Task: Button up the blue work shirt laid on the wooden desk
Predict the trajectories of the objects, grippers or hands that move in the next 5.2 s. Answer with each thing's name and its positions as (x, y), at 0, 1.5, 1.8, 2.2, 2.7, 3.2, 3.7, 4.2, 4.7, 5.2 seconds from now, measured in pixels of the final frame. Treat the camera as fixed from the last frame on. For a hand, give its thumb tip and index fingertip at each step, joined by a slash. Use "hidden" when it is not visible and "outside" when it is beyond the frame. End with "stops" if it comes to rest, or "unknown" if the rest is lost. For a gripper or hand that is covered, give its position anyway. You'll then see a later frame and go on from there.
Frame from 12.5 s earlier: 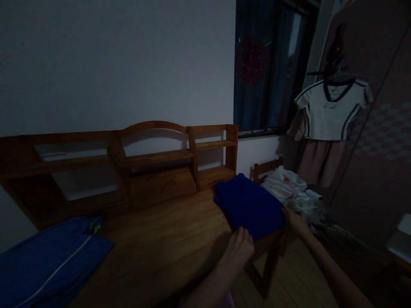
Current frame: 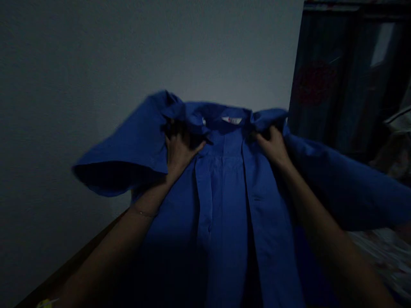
blue work shirt with reflective stripes: (225, 210) (208, 253) (210, 256) (213, 246) (214, 243) (213, 248) (213, 249) (214, 254) (216, 256) (216, 259)
right hand: (256, 136)/(260, 128) (222, 247)/(218, 251) (227, 221)/(223, 221) (219, 223)/(217, 217) (223, 216)/(220, 211) (222, 217)/(219, 213) (218, 216)/(214, 214) (219, 214)/(216, 213) (219, 216)/(218, 215) (218, 218)/(218, 218)

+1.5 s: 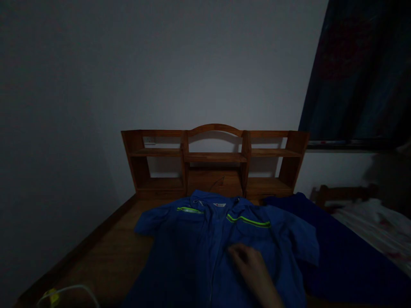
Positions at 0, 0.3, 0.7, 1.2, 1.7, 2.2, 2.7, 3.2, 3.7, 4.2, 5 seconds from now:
blue work shirt with reflective stripes: (217, 255) (218, 253) (221, 242) (222, 239) (221, 244) (221, 245) (222, 251) (224, 253) stops
right hand: (232, 249)/(228, 251) (235, 216)/(230, 215) (226, 218)/(224, 211) (230, 210)/(226, 205) (229, 211)/(225, 207) (224, 211)/(220, 209) (226, 209)/(223, 208) (226, 211)/(225, 210) (225, 213)/(225, 212) (225, 216)/(225, 214) (225, 214)/(222, 208)

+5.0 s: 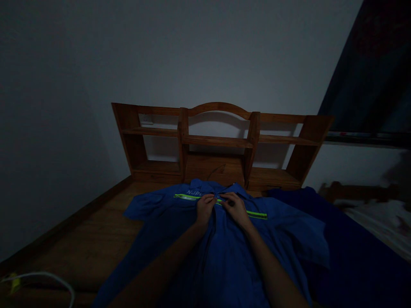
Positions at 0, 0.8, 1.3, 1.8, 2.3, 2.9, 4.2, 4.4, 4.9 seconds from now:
blue work shirt with reflective stripes: (220, 247) (217, 247) (215, 244) (224, 234) (224, 240) (222, 234) (223, 238) stops
left hand: (218, 199)/(214, 196) (217, 196)/(213, 194) (218, 202)/(218, 197) (219, 189)/(220, 185) (220, 203)/(221, 203) (223, 210)/(222, 208) (223, 205)/(218, 202) (223, 208)/(218, 202) (220, 208)/(218, 202)
right hand: (223, 202)/(220, 196) (230, 195)/(227, 195) (305, 224)/(311, 222) (282, 170)/(287, 163) (234, 209)/(228, 210) (234, 211)/(227, 211) (227, 209)/(227, 207) stops

